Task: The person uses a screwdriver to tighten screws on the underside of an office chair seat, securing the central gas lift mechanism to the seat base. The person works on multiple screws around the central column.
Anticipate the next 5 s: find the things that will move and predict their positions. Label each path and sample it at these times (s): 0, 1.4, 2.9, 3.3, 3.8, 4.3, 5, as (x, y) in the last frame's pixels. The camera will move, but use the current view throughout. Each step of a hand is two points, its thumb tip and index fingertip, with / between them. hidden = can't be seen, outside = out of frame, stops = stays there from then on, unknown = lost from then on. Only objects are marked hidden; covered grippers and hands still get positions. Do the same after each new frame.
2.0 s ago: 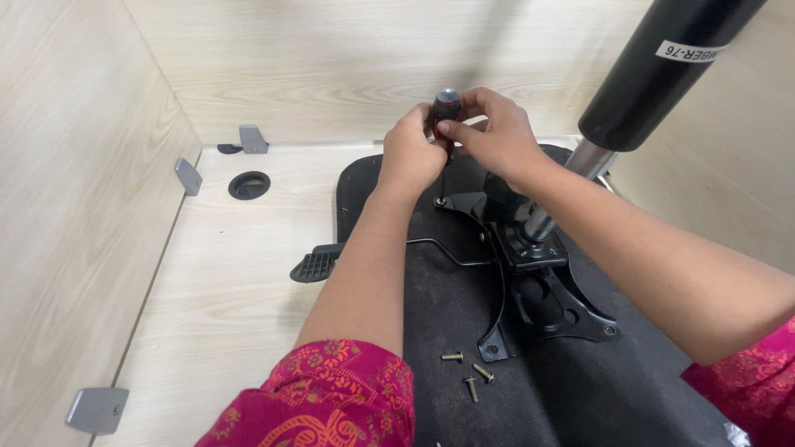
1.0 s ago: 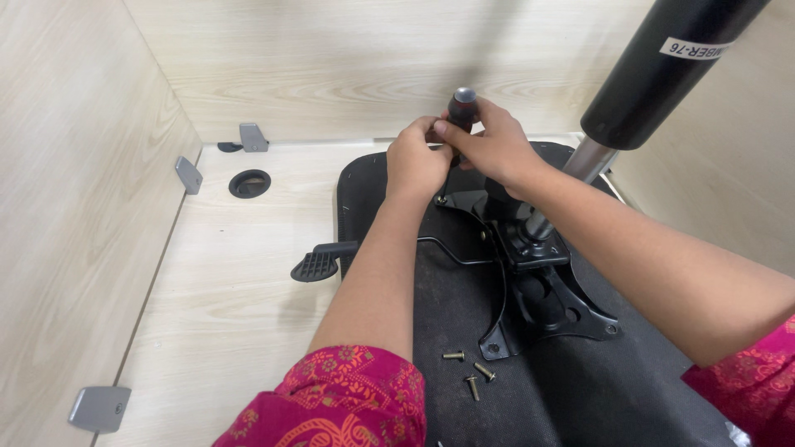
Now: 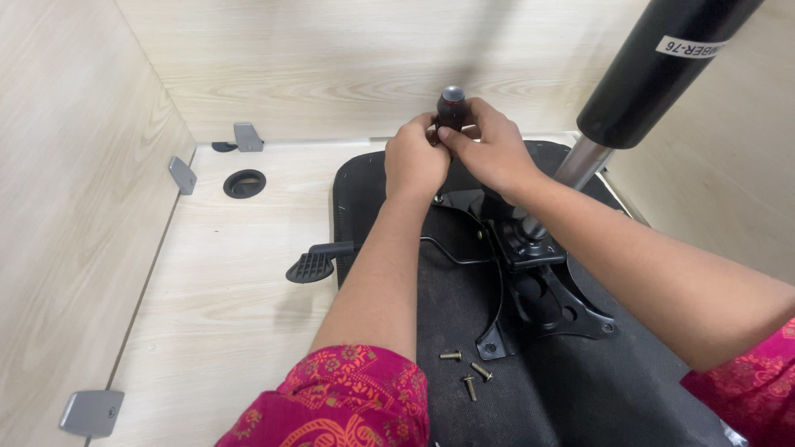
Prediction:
left hand: (442, 138)/(440, 116) (433, 139)/(433, 128) (440, 138)/(435, 131) (447, 148)/(439, 134) (437, 145)/(429, 137) (441, 134)/(434, 110) (445, 141)/(441, 137)
right hand: (441, 131)/(447, 114) (433, 130)/(441, 109) (444, 130)/(443, 109) (427, 132)/(443, 104) (420, 132)/(446, 105) (442, 127)/(449, 100) (438, 125)/(446, 100)

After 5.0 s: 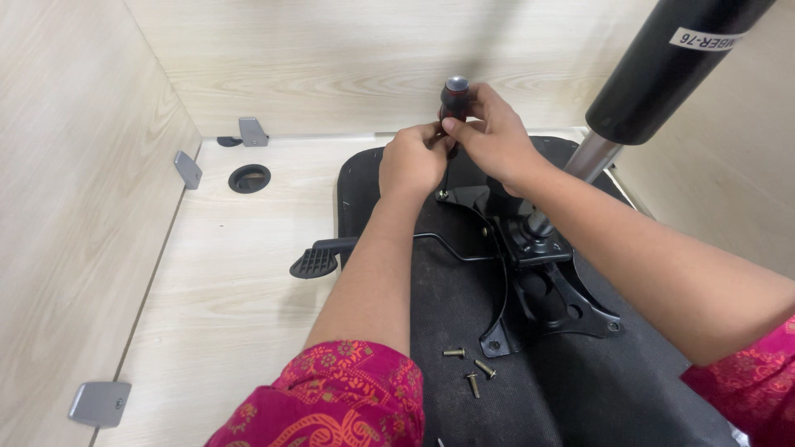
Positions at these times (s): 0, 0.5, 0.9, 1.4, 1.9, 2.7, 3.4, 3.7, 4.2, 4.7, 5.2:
left hand: (451, 137)/(447, 133) (450, 136)/(447, 114) (448, 140)/(445, 136) (448, 133)/(450, 124) (454, 131)/(449, 102) (456, 132)/(448, 113) (455, 141)/(453, 130) (451, 135)/(444, 121) (456, 140)/(456, 125) (453, 134)/(442, 126) (458, 141)/(437, 124)
right hand: (444, 120)/(452, 96) (440, 127)/(460, 95) (436, 124)/(455, 110) (447, 123)/(461, 98) (452, 119)/(474, 94) (451, 124)/(466, 107) (447, 123)/(473, 90) (453, 121)/(458, 93) (444, 123)/(465, 91) (458, 119)/(457, 101) (446, 121)/(461, 89)

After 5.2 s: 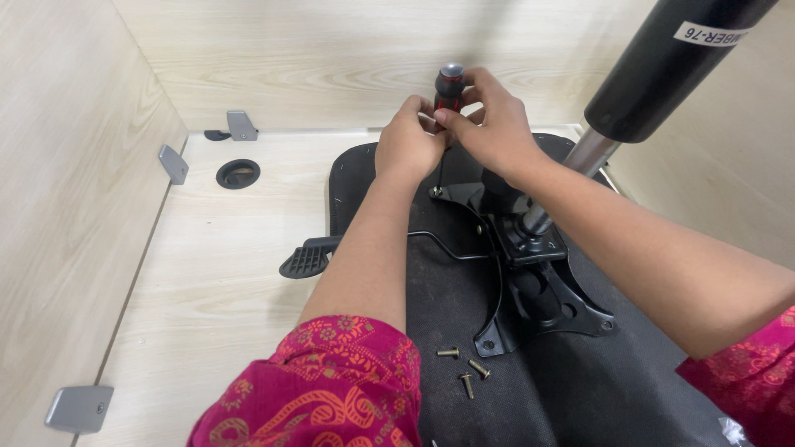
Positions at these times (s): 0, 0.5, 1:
left hand: (452, 136)/(431, 120) (441, 126)/(437, 113) (449, 125)/(444, 97)

